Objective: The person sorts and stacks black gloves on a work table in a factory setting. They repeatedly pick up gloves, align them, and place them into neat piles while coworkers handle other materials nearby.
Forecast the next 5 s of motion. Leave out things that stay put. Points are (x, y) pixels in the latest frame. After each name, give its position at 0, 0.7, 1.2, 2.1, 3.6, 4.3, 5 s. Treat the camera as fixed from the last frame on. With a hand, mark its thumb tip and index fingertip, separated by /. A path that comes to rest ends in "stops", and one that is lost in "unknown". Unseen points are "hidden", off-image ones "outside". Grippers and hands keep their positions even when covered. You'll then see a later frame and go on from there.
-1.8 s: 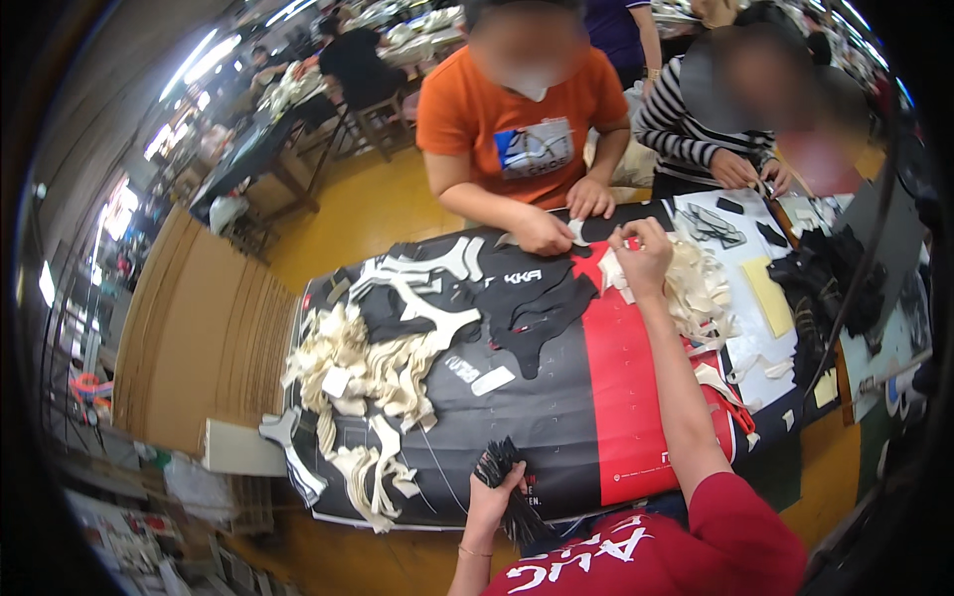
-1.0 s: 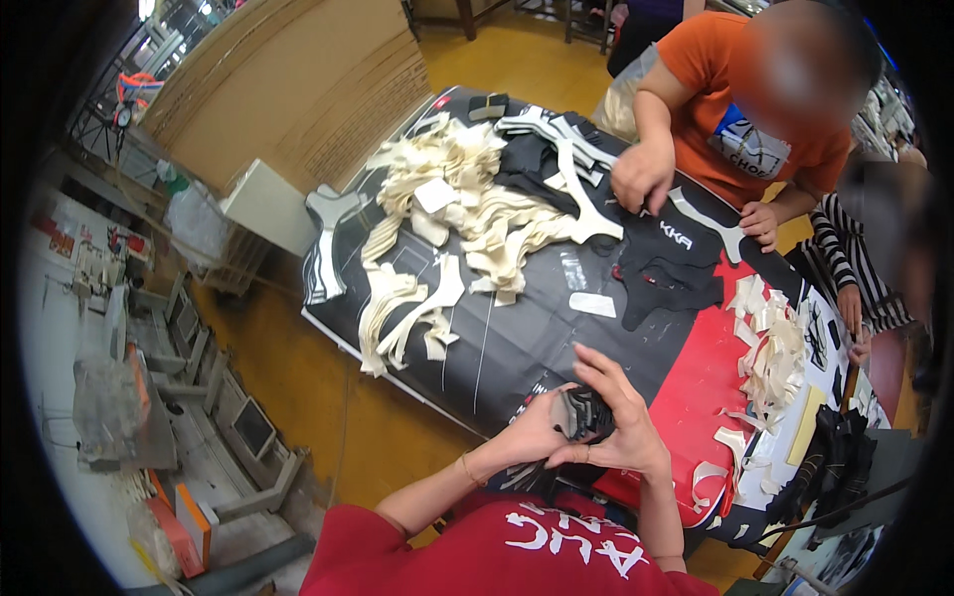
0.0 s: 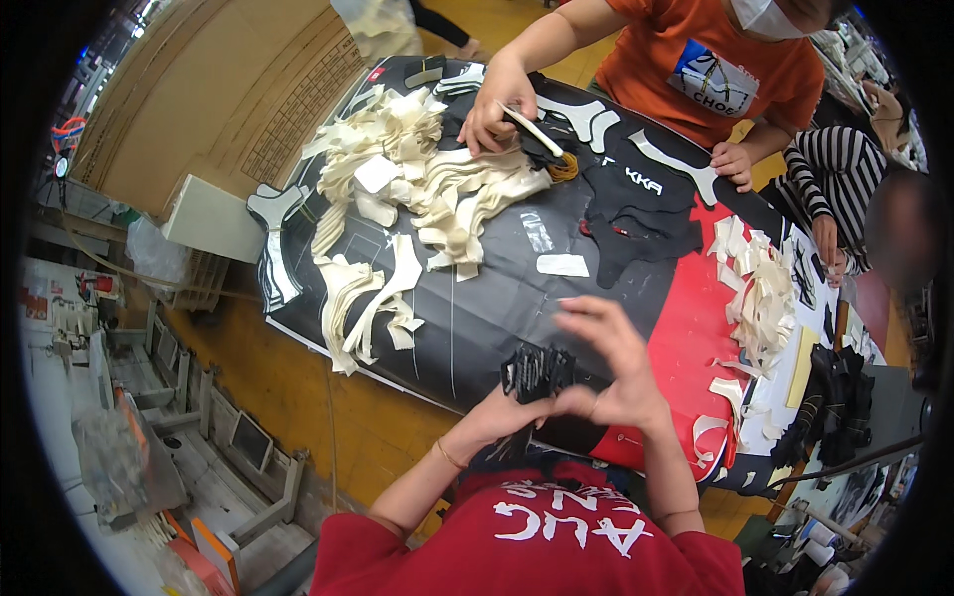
stack of black and white fabric pieces: (534, 387) (509, 383) (511, 376) (585, 391) (573, 294) (610, 357) (545, 398)
yellow rubber band: hidden (562, 167) (604, 200) (673, 468) (627, 331) (579, 362) (559, 390)
left hand: (563, 404)/(561, 389) (542, 390)/(538, 377) (546, 384)/(543, 367) (572, 394)/(578, 353) (574, 321)/(567, 289) (602, 375)/(590, 338) (531, 422)/(548, 378)
right hand: (555, 368)/(565, 327) (568, 163)/(574, 162) (608, 200)/(608, 188) (602, 506)/(690, 401) (745, 366)/(729, 331) (641, 470)/(669, 296) (558, 422)/(564, 355)

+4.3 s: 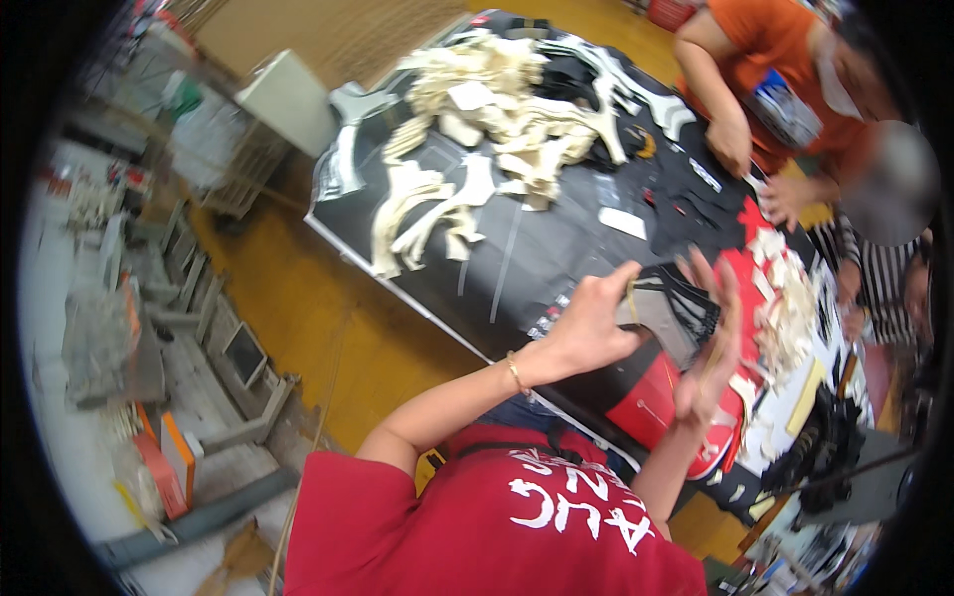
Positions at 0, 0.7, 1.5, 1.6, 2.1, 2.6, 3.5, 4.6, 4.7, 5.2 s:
stack of black and white fabric pieces: (656, 310) (589, 334) (589, 345) (589, 343) (577, 369) (587, 364) (569, 374) (578, 349) (580, 344) (564, 325)
banded stack of black and white fabric pieces: (347, 131) (347, 131) (320, 127) (295, 111) (607, 314) (598, 326) (566, 344) (592, 309) (596, 304) (568, 286)
small bundle of black fabric tabs: hidden (384, 115) (384, 115) (384, 115) (384, 115) (384, 115) (357, 104) hidden hidden hidden
yellow rubber band: (632, 301) (605, 329) (601, 349) (603, 350) (581, 366) (592, 361) (577, 373) (568, 344) (568, 345) (537, 340)
left hand: (644, 326)/(642, 287) (573, 352)/(597, 313) (334, 131)/(312, 127) (320, 125)/(291, 119) (592, 332)/(594, 286) (532, 346)/(579, 299) (365, 116)/(353, 108) (575, 381)/(577, 253) (568, 375)/(578, 255) (562, 366)/(569, 281)
right hand: (686, 403)/(722, 261) (595, 363)/(613, 299) (619, 368)/(620, 341) (616, 367)/(618, 341) (589, 380)/(600, 346) (608, 381)/(618, 346) (600, 391)/(598, 360) (586, 366)/(585, 308) (586, 367)/(583, 306) (651, 184)/(653, 175)

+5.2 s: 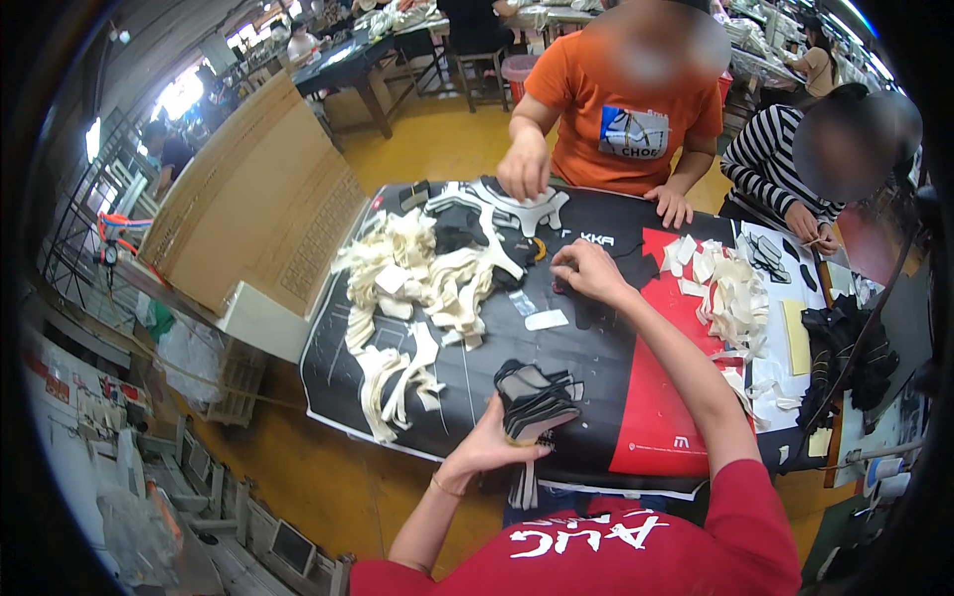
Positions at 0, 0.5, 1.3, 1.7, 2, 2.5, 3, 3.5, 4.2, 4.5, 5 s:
stack of black and white fabric pieces: (537, 420) (543, 440) (556, 444) (542, 436) (532, 434) (536, 434) (537, 409) (562, 432) (559, 440) (566, 423) (593, 419)
banded stack of black and white fabric pieces: (525, 390) (537, 411) (552, 414) (539, 405) (525, 404) (508, 433) (519, 394) (538, 424) (528, 425) (534, 416) (564, 418)
small bundle of black fabric tabs: hidden hidden hidden hidden hidden (577, 388) (612, 406) (591, 404) (561, 409) (584, 422) (618, 419)
yellow rubber band: (520, 441) (520, 465) (533, 470) (521, 463) (509, 463) (538, 431) hidden hidden hidden hidden hidden
yellow rubber band: hidden hidden (541, 251) (543, 269) (544, 270) hidden hidden hidden (617, 405) (643, 381) (644, 397)
bunch of yellow rubber bands: (535, 250) (539, 257) (546, 266) (544, 276) (548, 249) (552, 261) stops
left hand: (547, 451)/(527, 386) (544, 481)/(540, 418) (553, 485)/(554, 418) (540, 480)/(555, 423) (525, 490)/(551, 433) (502, 456)/(553, 410) (557, 441)/(556, 377) (539, 441)/(581, 417) (515, 433)/(584, 388) (549, 453)/(585, 413) (579, 476)/(599, 412)
right hand: (557, 275)/(556, 266) (539, 255)/(544, 250) (539, 252)/(539, 246) (540, 264)/(535, 250) (541, 280)/(540, 264) (573, 410)/(563, 383) (602, 411)/(611, 393) (576, 420)/(601, 404) (613, 408)/(610, 379) (654, 379)/(648, 360) (621, 448)/(609, 378)

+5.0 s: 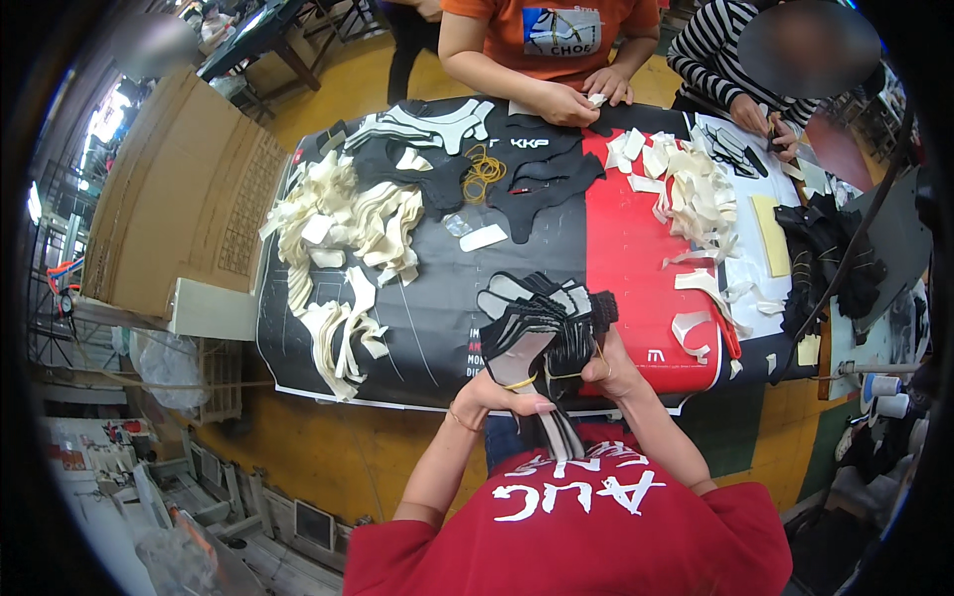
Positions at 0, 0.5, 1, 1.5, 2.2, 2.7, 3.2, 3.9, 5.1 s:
stack of black and white fabric pieces: (549, 343) (568, 359) (539, 343) (477, 313) (515, 359) (572, 356) (494, 321) (561, 352) hidden
banded stack of black and white fabric pieces: (516, 346) (555, 326) (520, 316) (440, 298) (495, 328) (562, 323) (475, 290) (546, 350) hidden
yellow rubber band: (600, 313) (603, 333) (537, 255) (587, 274) (564, 337) (550, 373) (513, 375) (554, 358) hidden
left hand: (543, 408)/(556, 333) (565, 408)/(571, 334) (548, 390)/(541, 314) (520, 358)/(497, 300) (544, 424)/(564, 378) (559, 403)/(561, 351) (504, 389)/(501, 319) (464, 391)/(489, 362) (281, 222)/(236, 204)
right hand: (581, 374)/(562, 293) (576, 409)/(566, 283) (552, 257)/(555, 251) (711, 231)/(682, 195) (629, 428)/(558, 282) (591, 480)/(566, 461) (565, 431)/(566, 408) (561, 354)/(544, 271) outside

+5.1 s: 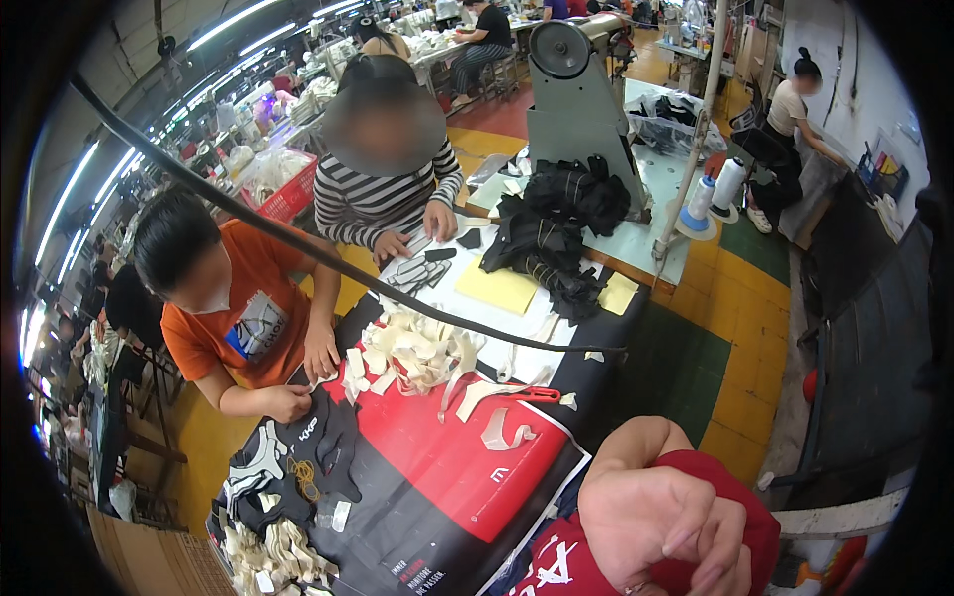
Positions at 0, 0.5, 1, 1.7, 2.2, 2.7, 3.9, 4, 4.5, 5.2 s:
bundle of black fabric pieces: (559, 201) (559, 201) (546, 211) (629, 238) (425, 565) (433, 538) (483, 553) (501, 533) (418, 589) (492, 562)
thin tan rubber band: hidden hidden (543, 211) (653, 223) (410, 585) (416, 540) (459, 572) (443, 561) (436, 564) (432, 587)
left hand: (242, 592)/outside (392, 551)/(344, 547) (422, 549)/(397, 547) (429, 548)/(405, 543) outside/(388, 544) (440, 533)/(449, 519) (511, 566)/(489, 554) (513, 562)/(483, 551) outside (514, 581)/(496, 564)
right hand: outside/(733, 594) (559, 252)/(573, 214) (547, 211)/(557, 205) (678, 246)/(670, 162) (452, 566)/(366, 547) (414, 515)/(372, 492) (488, 555)/(438, 541) (478, 548)/(430, 534) (456, 434)/(463, 481) (461, 549)/(413, 558)

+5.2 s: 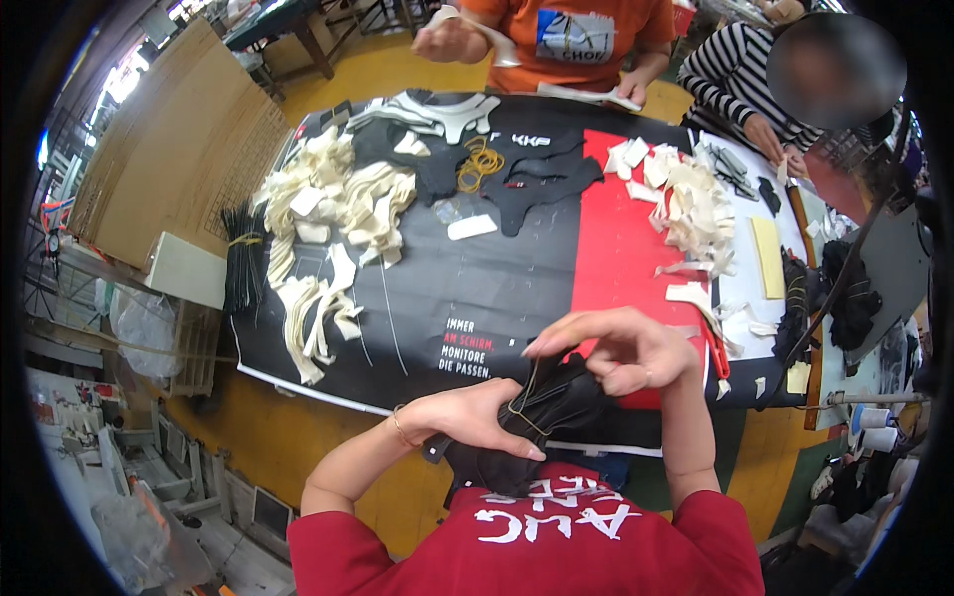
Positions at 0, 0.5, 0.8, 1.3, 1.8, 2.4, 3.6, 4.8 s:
bundle of black fabric pieces: (534, 417) (510, 383) (543, 447) (493, 363) (489, 377) (486, 343) (532, 350) (494, 333)
thin tan rubber band: (528, 399) (525, 396) (529, 344) (555, 377) (600, 330) (630, 285) stops
left hand: (540, 459)/(525, 419) (511, 447)/(523, 401) (489, 484)/(517, 455) (492, 371)/(515, 353) (493, 432)/(506, 403) (503, 332)/(506, 325) (519, 376)/(539, 328) (513, 367)/(505, 324)
right hand: (598, 397)/(539, 348) (658, 279)/(594, 286) (556, 278)/(517, 292) (645, 467)/(637, 439) (670, 285)/(645, 283) (626, 297)/(637, 294) (561, 391)/(550, 318) (547, 388)/(549, 307)

